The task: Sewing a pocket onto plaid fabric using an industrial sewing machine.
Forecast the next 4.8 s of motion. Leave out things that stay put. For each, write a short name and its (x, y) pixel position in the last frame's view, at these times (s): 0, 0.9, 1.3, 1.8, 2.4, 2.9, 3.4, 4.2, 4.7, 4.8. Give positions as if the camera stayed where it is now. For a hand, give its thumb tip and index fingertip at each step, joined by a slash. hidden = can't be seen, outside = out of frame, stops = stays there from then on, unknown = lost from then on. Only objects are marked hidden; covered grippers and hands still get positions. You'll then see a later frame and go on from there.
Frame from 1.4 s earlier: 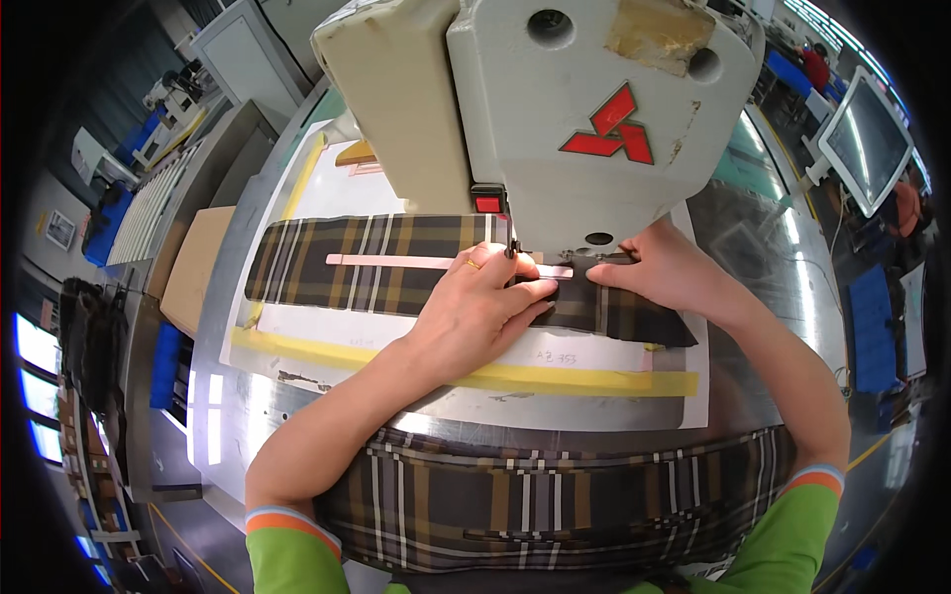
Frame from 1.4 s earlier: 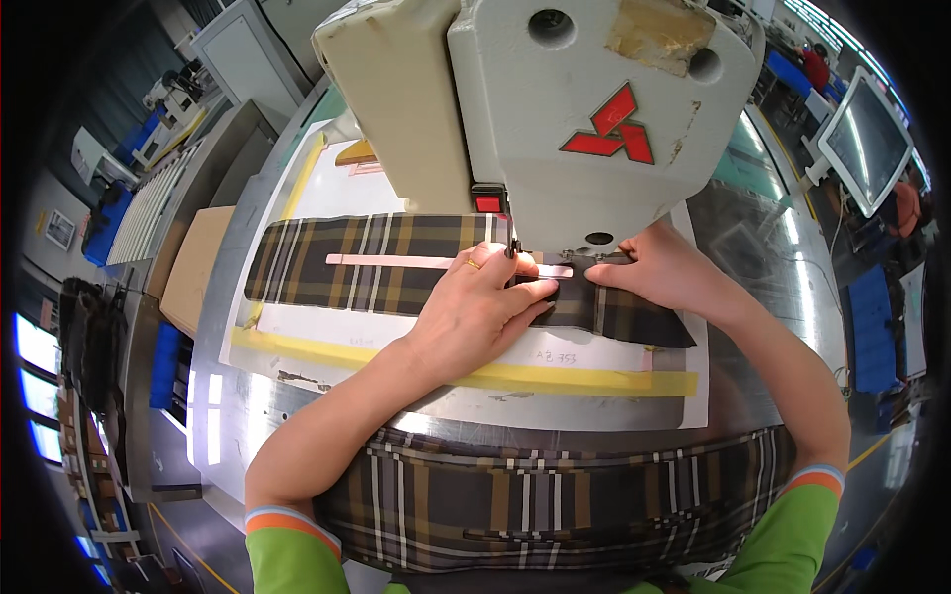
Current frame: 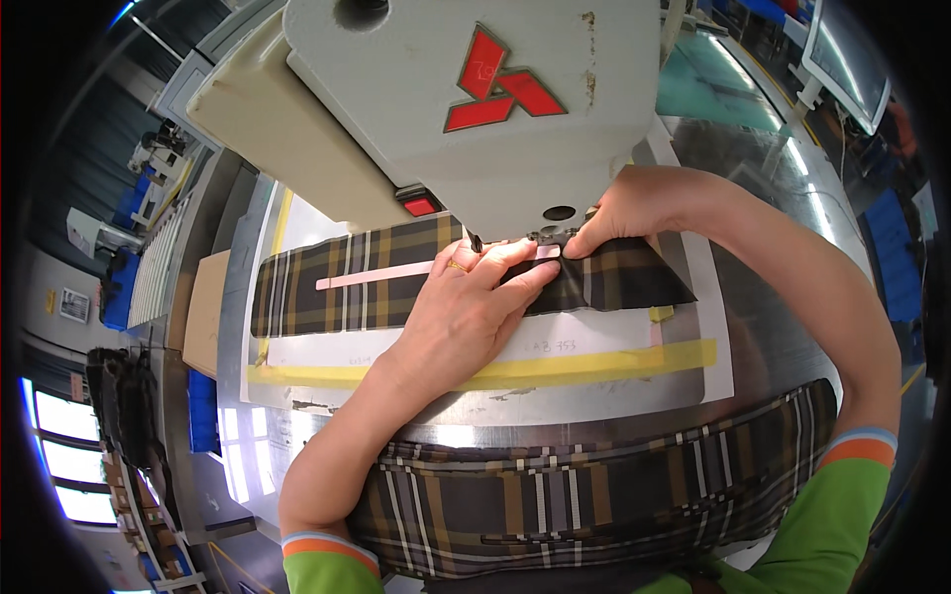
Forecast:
plaid fabric panel with pocket slit: (428, 279) (429, 277) (426, 273) (422, 275) (420, 272) (416, 273) (413, 273) (518, 261) (631, 249) (651, 249)
left hand: (520, 300)/(551, 269) (527, 299)/(555, 264) (518, 294)/(538, 266) (515, 295)/(536, 269) (514, 289)/(540, 264) (510, 289)/(533, 268) (511, 288)/(521, 262) (340, 330)/(326, 283) (401, 302)/(432, 266) (410, 303)/(442, 272)
right hand: (570, 259)/(590, 246) (568, 253)/(580, 238) (606, 242)/(605, 225) (614, 208)/(632, 235) (637, 235)/(649, 238) (646, 233)/(666, 248) (653, 232)/(668, 243) (744, 223)/(756, 255) (809, 227)/(806, 241) (817, 231)/(812, 245)

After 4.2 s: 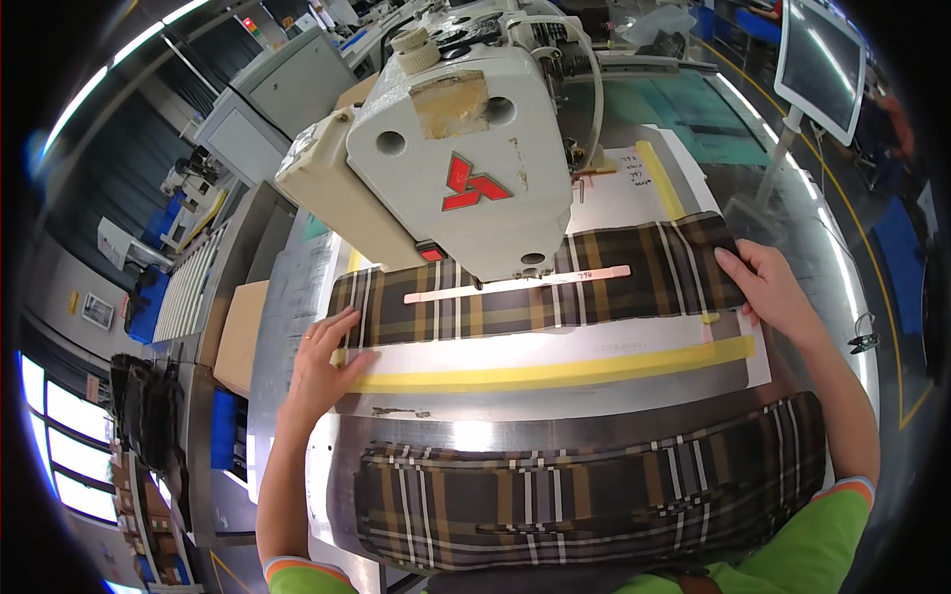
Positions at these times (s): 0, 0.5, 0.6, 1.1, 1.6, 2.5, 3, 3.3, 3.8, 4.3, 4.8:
plaid fabric panel with pocket slit: (520, 297) (617, 284) (634, 284) (785, 390) (803, 523) (800, 532) stops
plaid fabric panel with pocket slit: (591, 497) (591, 497) (591, 497) (591, 497) (591, 497) (672, 480) (673, 482) (659, 482) (643, 483) (642, 488) (633, 489)
left hand: (366, 353)/(356, 312) (421, 331)/(448, 301) (428, 333)/(456, 306) (507, 458)/(549, 432) (714, 573)/(741, 561) (587, 508)/(612, 448) (592, 508)/(620, 453) (590, 510)/(626, 464) (595, 504)/(624, 446) (595, 506)/(627, 448) (527, 503)/(530, 471)
right hand: (720, 253)/(736, 282) (792, 250)/(792, 264) (802, 253)/(799, 267) (906, 353)/(895, 365) (873, 510)/(869, 517) (792, 436)/(805, 391) (796, 433)/(809, 389) (744, 450)/(747, 405) (746, 454)/(763, 431) (757, 434)/(765, 426) (790, 375)/(802, 365)

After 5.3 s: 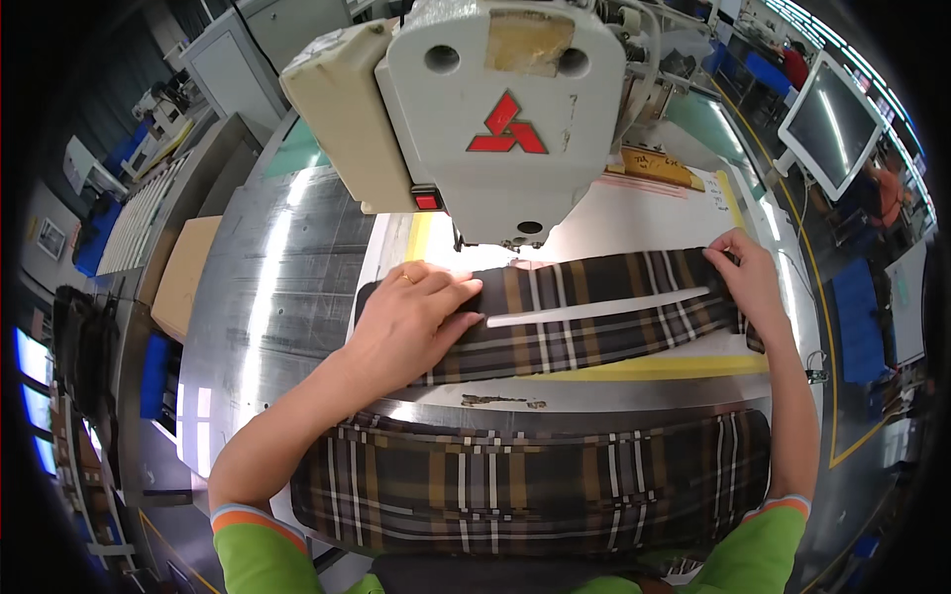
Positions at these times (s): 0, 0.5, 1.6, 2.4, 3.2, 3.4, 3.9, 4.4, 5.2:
plaid fabric panel with pocket slit: (580, 315) (586, 279) stops
left hand: (468, 308)/(471, 279) (462, 261)/(452, 252) (492, 301)/(508, 285) (497, 298)/(514, 277) (504, 289)/(512, 256) (506, 301)/(516, 273) (504, 302)/(512, 274) (498, 304)/(508, 280) (498, 312)/(504, 291)
right hand: (711, 255)/(718, 252) (719, 244)/(724, 246) (549, 301)/(545, 271) (577, 285)/(565, 250) (598, 240)/(608, 230) (609, 242)/(618, 232) (570, 294)/(554, 276) stops

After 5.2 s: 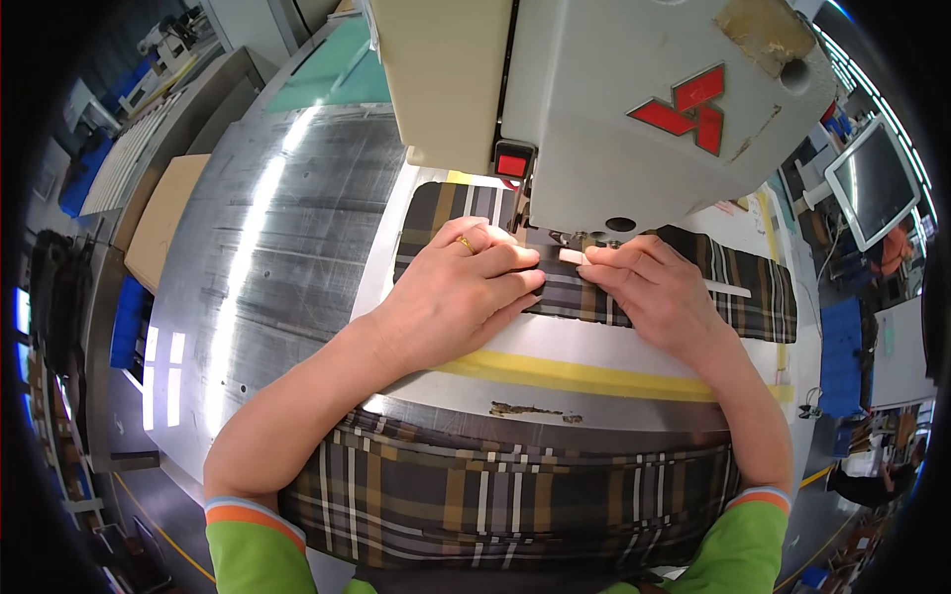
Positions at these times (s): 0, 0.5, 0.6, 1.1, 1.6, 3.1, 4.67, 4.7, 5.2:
plaid fabric panel with pocket slit: (632, 276) (632, 277) (635, 275) (640, 267) (638, 267) (429, 240) stops
left hand: (526, 302)/(538, 279) (524, 308)/(535, 282) (524, 311)/(537, 283) (518, 294)/(530, 273) (481, 296)/(494, 272) (515, 282)/(534, 263) (529, 301)/(551, 269) (530, 302)/(551, 269) (507, 288)/(537, 266)
right hand: (610, 288)/(591, 267) (610, 288)/(594, 268) (613, 288)/(596, 269) (612, 278)/(594, 255) (742, 290)/(748, 255) (592, 249)/(619, 255) (570, 263)/(582, 259) (571, 265)/(582, 260) (634, 266)/(642, 240)

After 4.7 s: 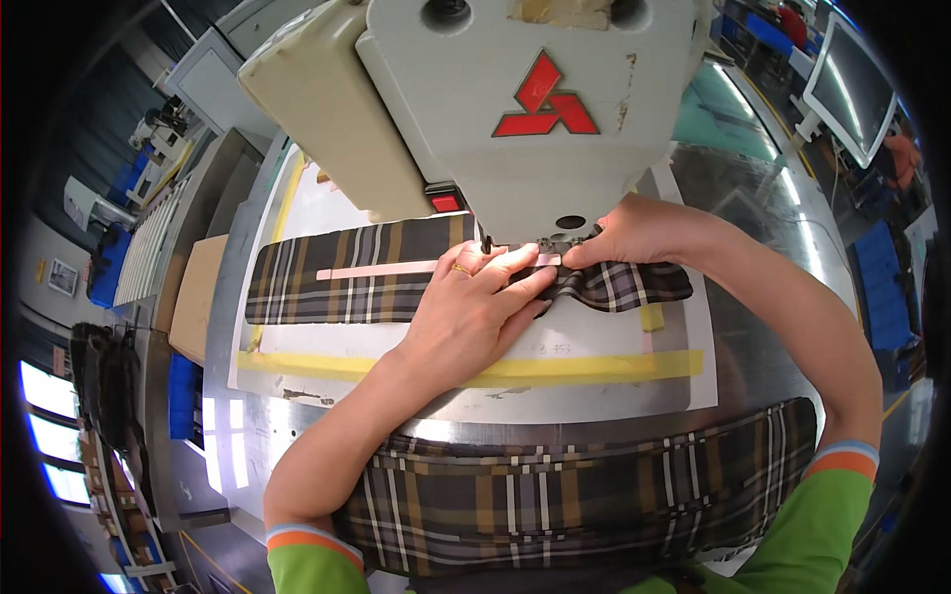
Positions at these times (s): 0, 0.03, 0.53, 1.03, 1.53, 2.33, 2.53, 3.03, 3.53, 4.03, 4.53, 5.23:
plaid fabric panel with pocket slit: (434, 273) (433, 273) (429, 275) (426, 275) (428, 272) (425, 271) (425, 269) (432, 261) (479, 258) (590, 261) (653, 264) (776, 506)
left hand: (536, 308)/(549, 274) (537, 308)/(550, 273) (514, 300)/(536, 273) (516, 300)/(535, 278) (515, 296)/(538, 273) (505, 293)/(527, 275) (503, 289)/(527, 271) (503, 286)/(521, 262) (338, 303)/(345, 262) (385, 326)/(410, 291) (446, 299)/(466, 286) (682, 562)/(716, 560)
right hand: (571, 263)/(585, 255) (572, 264)/(585, 256) (634, 250)/(637, 222) (610, 306)/(582, 283) (617, 308)/(586, 282) unknown

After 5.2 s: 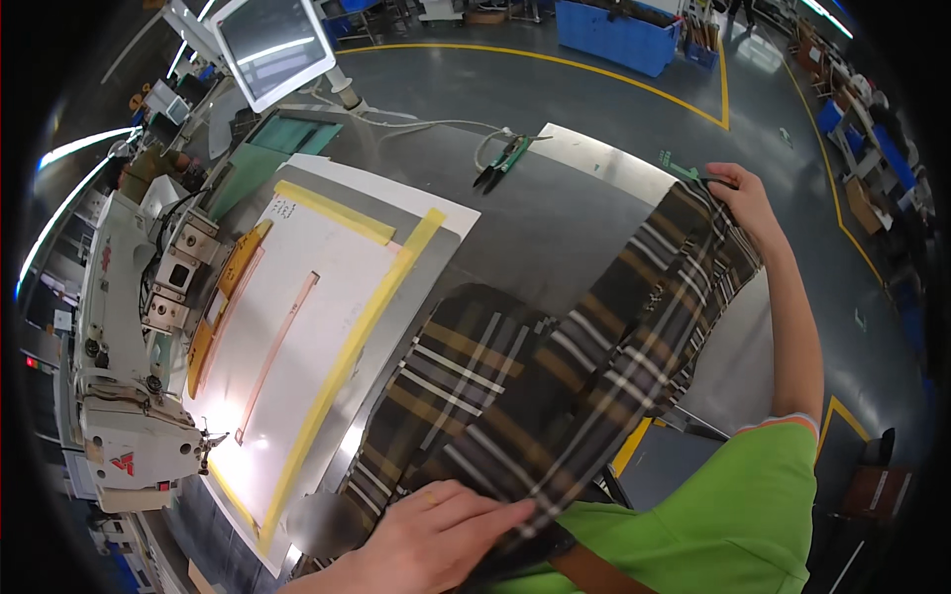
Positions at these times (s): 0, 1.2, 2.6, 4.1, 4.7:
plaid fabric panel with pocket slit: (617, 349) (697, 315) (700, 312) (693, 292) (691, 299)
left hand: (493, 530)/(520, 507) (399, 553)/(407, 539) (380, 548)/(383, 533) (374, 540)/(376, 524) unknown
right hand: (712, 185)/(707, 167) (692, 365)/(706, 376) (686, 328)/(694, 353) (610, 373)/(616, 341) (661, 336)/(648, 310)

